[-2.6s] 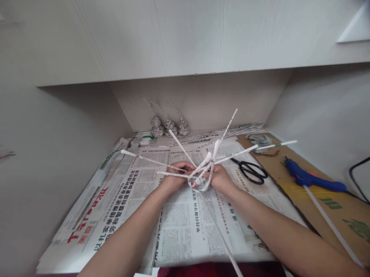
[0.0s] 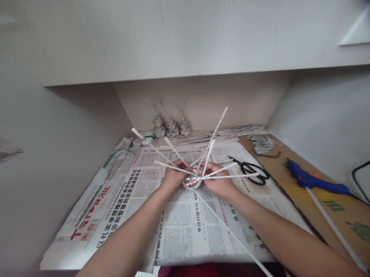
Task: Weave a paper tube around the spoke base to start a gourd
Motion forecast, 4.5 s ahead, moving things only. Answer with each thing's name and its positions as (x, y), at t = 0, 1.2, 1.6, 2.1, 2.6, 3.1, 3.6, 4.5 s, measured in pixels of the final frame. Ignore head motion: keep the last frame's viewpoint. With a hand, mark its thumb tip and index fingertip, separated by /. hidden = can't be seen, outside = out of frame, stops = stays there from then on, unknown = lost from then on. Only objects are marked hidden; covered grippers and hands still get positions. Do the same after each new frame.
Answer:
woven paper-tube base with spokes: (194, 179) (195, 183) (195, 182) (196, 181) (195, 179) (198, 178) (197, 179) (203, 178)
left hand: (193, 169)/(192, 168) (197, 172)/(197, 170) (197, 171)/(197, 166) (195, 170)/(198, 166) (192, 169)/(195, 164) (198, 170)/(199, 168) (196, 166)/(198, 166) (202, 167)/(201, 166)

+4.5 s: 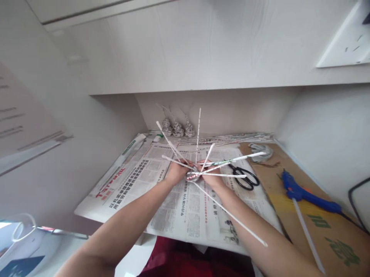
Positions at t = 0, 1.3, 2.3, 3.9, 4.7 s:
left hand: (194, 165)/(194, 164) (191, 165)/(191, 163) (189, 162)/(189, 166) (188, 165)/(188, 167) (190, 172)/(190, 168)

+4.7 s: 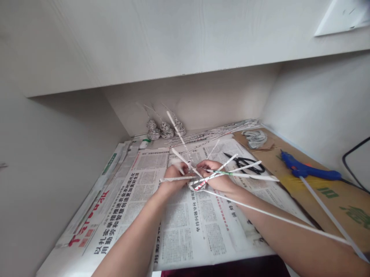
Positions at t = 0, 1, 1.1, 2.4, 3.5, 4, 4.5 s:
left hand: (194, 176)/(193, 171) (197, 175)/(198, 171) (196, 173)/(197, 170) (193, 168)/(192, 169) stops
right hand: (199, 170)/(197, 168) (198, 172)/(194, 173) (198, 171)/(193, 171) (200, 162)/(199, 167) (202, 160)/(202, 158) (196, 166)/(198, 166) (199, 166)/(198, 167)

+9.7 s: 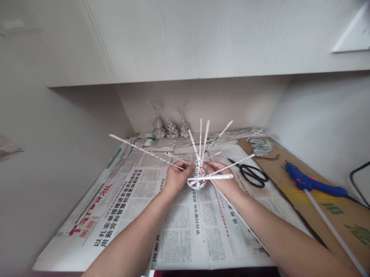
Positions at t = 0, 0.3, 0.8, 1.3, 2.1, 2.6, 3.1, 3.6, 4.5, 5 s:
woven paper-tube base with spokes: (197, 178) (198, 181) (202, 183) (202, 184) (199, 179) (199, 180) (199, 180) (195, 178) (199, 182) (199, 184)
left hand: (195, 166)/(195, 165) (197, 167)/(197, 166) (199, 169)/(199, 168) (200, 171)/(201, 169) (196, 167)/(197, 165) (197, 168)/(197, 166) (199, 169)/(200, 171) (194, 165)/(193, 167) (198, 166)/(198, 173) (198, 169)/(197, 171)
right hand: (203, 166)/(202, 165) (204, 167)/(209, 171) (215, 156)/(215, 161) (217, 156)/(218, 156) (207, 163)/(210, 160) (203, 167)/(203, 169) (204, 171)/(201, 170) (201, 169)/(200, 168) (201, 172)/(203, 171) (200, 172)/(202, 168)

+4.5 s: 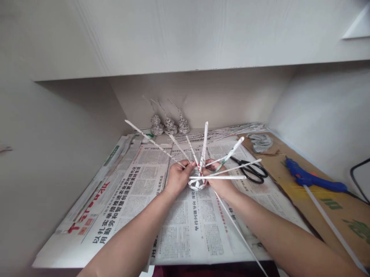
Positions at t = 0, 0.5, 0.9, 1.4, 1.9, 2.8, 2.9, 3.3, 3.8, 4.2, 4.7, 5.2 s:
left hand: (197, 163)/(196, 170) (197, 166)/(196, 168) (196, 165)/(196, 164) (196, 164)/(196, 164) (191, 170)/(194, 161) (199, 174)/(201, 169) (199, 174)/(200, 170) (196, 171)/(197, 167) (196, 168)/(196, 166) (194, 167)/(195, 163) (194, 165)/(194, 165) (193, 165)/(191, 164)

